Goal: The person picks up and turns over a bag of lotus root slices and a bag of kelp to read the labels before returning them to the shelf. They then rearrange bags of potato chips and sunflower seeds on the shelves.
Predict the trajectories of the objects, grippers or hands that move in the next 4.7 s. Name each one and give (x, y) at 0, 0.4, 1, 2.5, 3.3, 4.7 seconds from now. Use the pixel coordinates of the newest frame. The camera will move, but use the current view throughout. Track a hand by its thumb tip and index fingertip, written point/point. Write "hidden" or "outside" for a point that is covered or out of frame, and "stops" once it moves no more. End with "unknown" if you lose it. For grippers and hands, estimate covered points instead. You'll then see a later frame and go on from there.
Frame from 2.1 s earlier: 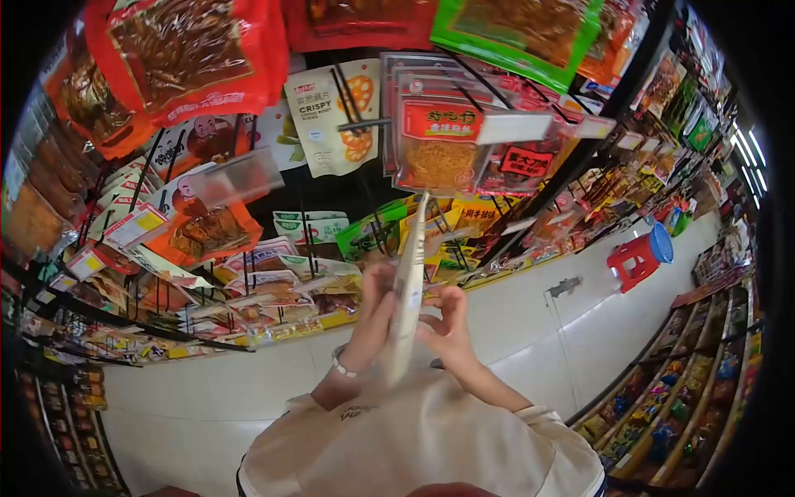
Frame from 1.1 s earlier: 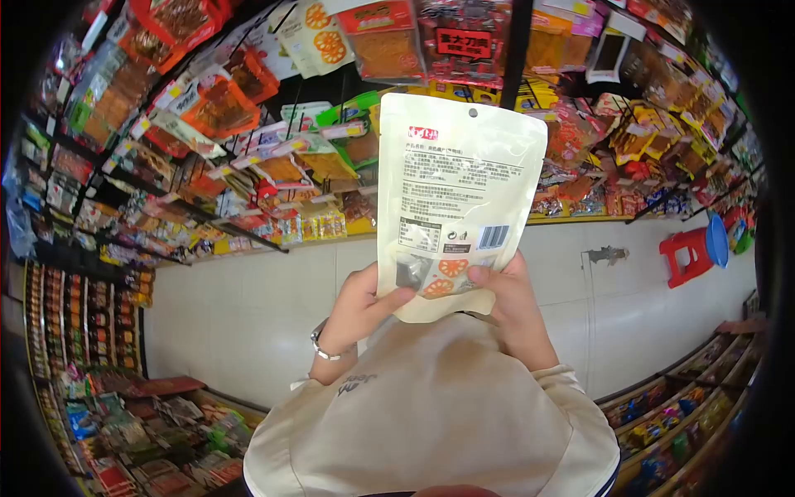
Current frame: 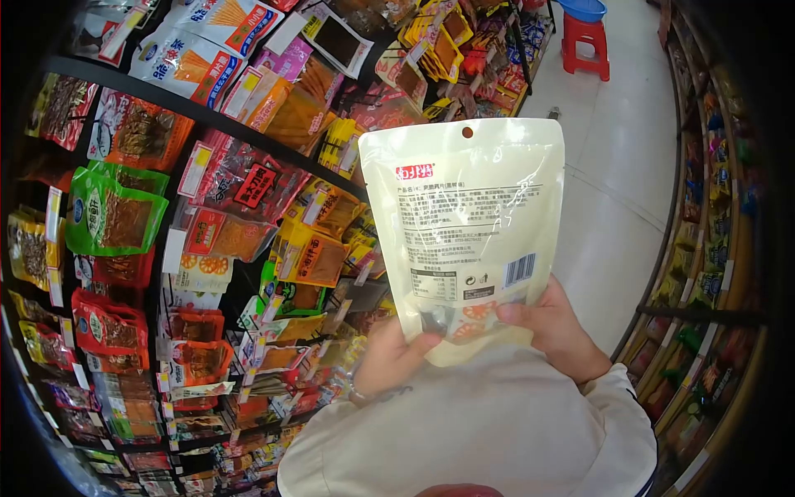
cream bag of crispy lotus root slices: (463, 236) (396, 205) (341, 180) (308, 286) (314, 292) (451, 182)
left hand: (438, 336)/(435, 313) (380, 287)/(380, 271) (330, 260)/(331, 246) (331, 350)/(314, 335) (328, 346)/(313, 336) (446, 242)/(433, 226)
right hand: (500, 307)/(487, 267) (424, 254)/(418, 228) (357, 223)/(354, 198) (333, 324)/(324, 307) (346, 329)/(341, 297) (497, 255)/(526, 200)

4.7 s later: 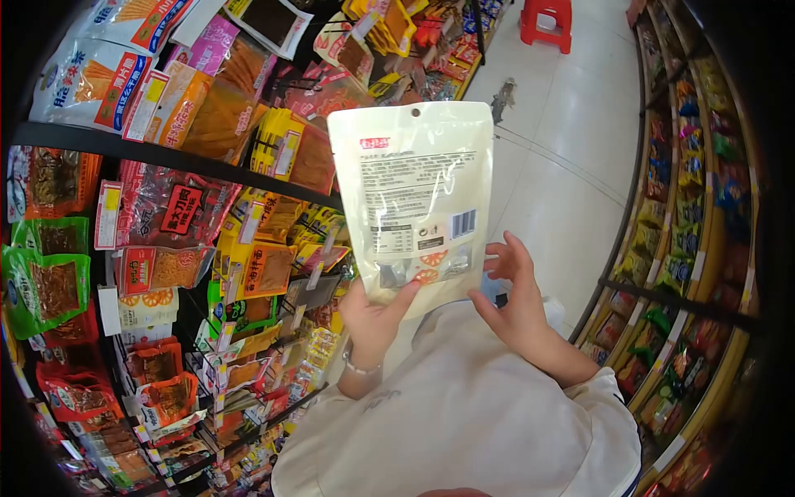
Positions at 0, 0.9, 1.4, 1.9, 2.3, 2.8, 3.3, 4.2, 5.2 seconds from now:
cream bag of crispy lotus root slices: (415, 205) (414, 117) (375, 212) (426, 255) (388, 297) (284, 352) (250, 420) (249, 488) outside
left hand: (413, 282)/(395, 263) (409, 175)/(394, 160) (390, 284)/(370, 273) (369, 432)/(373, 426) (356, 448)/(356, 445) (324, 479)/(323, 476) outside (292, 491)/(285, 486) outside
right hand: (474, 291)/(512, 230) (458, 185)/(478, 137) (442, 294)/(447, 235) (452, 298)/(438, 251) (418, 342)/(403, 292) (314, 375)/(298, 341) (255, 424)/(251, 412) outside/(255, 483) outside/(266, 496)

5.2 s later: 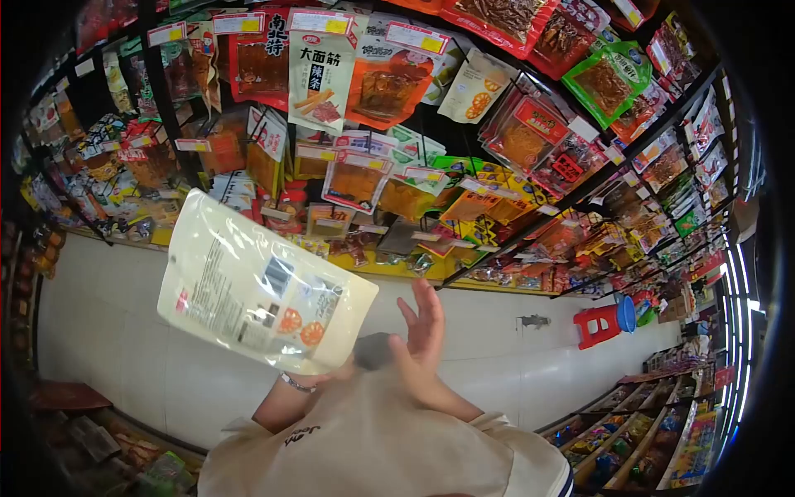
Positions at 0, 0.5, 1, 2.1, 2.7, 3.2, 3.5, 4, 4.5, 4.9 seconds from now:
cream bag of crispy lotus root slices: (263, 286) (342, 298) (354, 292) (447, 309) (340, 291) (358, 283) (420, 296) (487, 310) (491, 326) (484, 344)
left hand: (307, 315)/(333, 320) (274, 341)/(289, 331) (290, 341)/(301, 331) (437, 384)/(462, 330) (311, 324)/(333, 308) (332, 308)/(353, 294) (393, 312)/(413, 305) (468, 327)/(478, 321) (488, 357)/(483, 336) (485, 377)/(475, 354)
right hand: (393, 336)/(433, 287) (362, 345)/(366, 306) (390, 344)/(381, 300) (447, 380)/(483, 342) (584, 432)/(604, 403) (568, 379)/(636, 360) (526, 366)/(553, 347) (598, 377)/(592, 385) (614, 338)/(606, 350) (641, 359)/(631, 370)

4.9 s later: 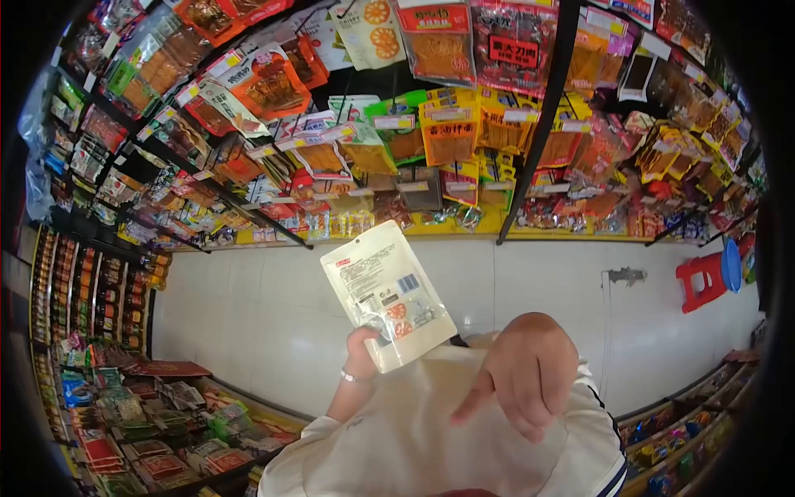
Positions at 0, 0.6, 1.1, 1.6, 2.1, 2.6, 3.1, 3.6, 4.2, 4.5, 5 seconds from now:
cream bag of crispy lotus root slices: (388, 296) (358, 278) (294, 349) (263, 350) (215, 344) (275, 346) (414, 373) (494, 382) (493, 406) (460, 407) (364, 367)
left hand: (371, 333)/(387, 308) (347, 323)/(363, 297) (263, 355)/(280, 341) (181, 296)/(177, 263) (236, 300)/(246, 277) (358, 341)/(383, 340) (347, 286)/(371, 268) (359, 282)/(379, 259) (331, 274)/(368, 246) (297, 307)/(310, 232) (295, 268)/(289, 287)
right hand: (549, 380)/(558, 395) (440, 247)/(452, 257) (290, 288)/(296, 292) (242, 327)/(243, 330) (209, 321)/(222, 328) (268, 293)/(292, 182) (371, 286)/(393, 310) (429, 262)/(455, 282) (460, 322)/(484, 333) (445, 335)/(469, 346) (351, 279)/(373, 293)

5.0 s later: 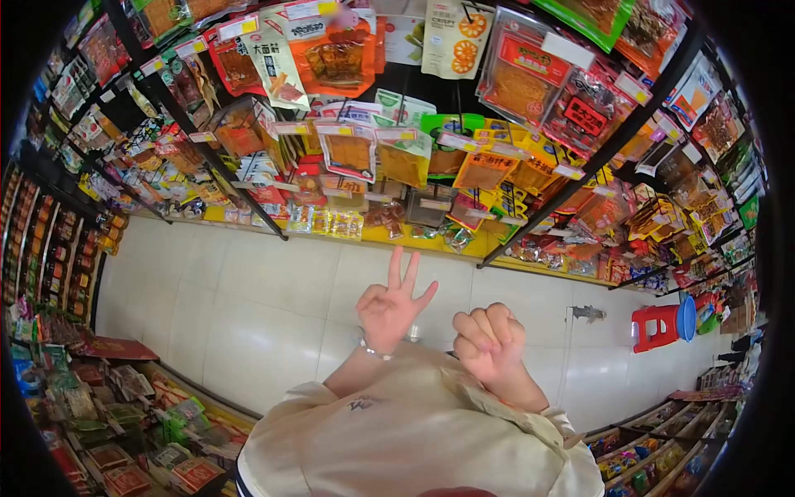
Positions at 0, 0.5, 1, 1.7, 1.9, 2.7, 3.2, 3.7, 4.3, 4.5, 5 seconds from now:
cream bag of crispy lotus root slices: (512, 414) (336, 364) (257, 364) (173, 310) (174, 285) (482, 55) (483, 38) (489, 34) stops
left hand: (374, 294)/(358, 315) (288, 270)/(281, 290) (292, 258)/(293, 263) (271, 254)/(268, 260) (282, 251)/(280, 255) (423, 140)/(438, 140) (414, 96)/(424, 103) (411, 95)/(422, 101) (417, 102)/(421, 104) (417, 101)/(422, 104) (415, 95)/(422, 97)
right hand: (496, 329)/(511, 343) (414, 282)/(431, 303) (358, 295)/(370, 320) (345, 257)/(247, 301) (355, 252)/(247, 245) (505, 84)/(510, 83) (489, 43)/(489, 43) (489, 41)/(489, 40) (485, 39)/(487, 35) stops

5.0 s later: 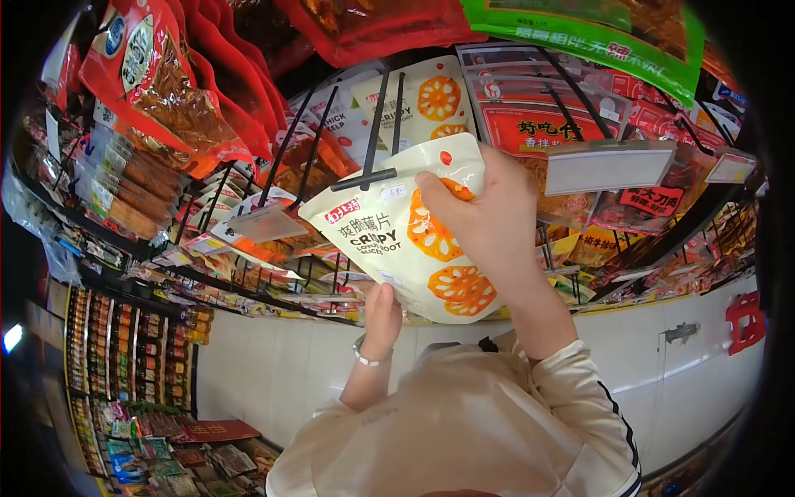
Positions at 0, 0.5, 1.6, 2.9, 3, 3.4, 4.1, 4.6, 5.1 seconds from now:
cream bag of crispy lotus root slices: (407, 229) (393, 239) (281, 214) (281, 214) (281, 214) (281, 214) (281, 214) (281, 214) hidden
white bag of thick kelp: (333, 122) (333, 122) (333, 122) (354, 201) (350, 211) (346, 217) (312, 292) (305, 342) (351, 413)
left hand: (380, 286)/(400, 265) (382, 284)/(401, 267) (335, 266)/(321, 234) (283, 222)/(307, 215) (282, 225)/(305, 216) (346, 256)/(341, 228) (308, 322)/(315, 298) (301, 341)/(309, 310) (336, 405)/(335, 356)
right hand: (430, 178)/(433, 162) (426, 186)/(431, 169) (347, 198)/(346, 186) (384, 193)/(381, 170) (382, 217)/(381, 184) (374, 236)/(381, 203) (354, 336)/(365, 295) (345, 368)/(362, 342) (367, 444)/(388, 412)

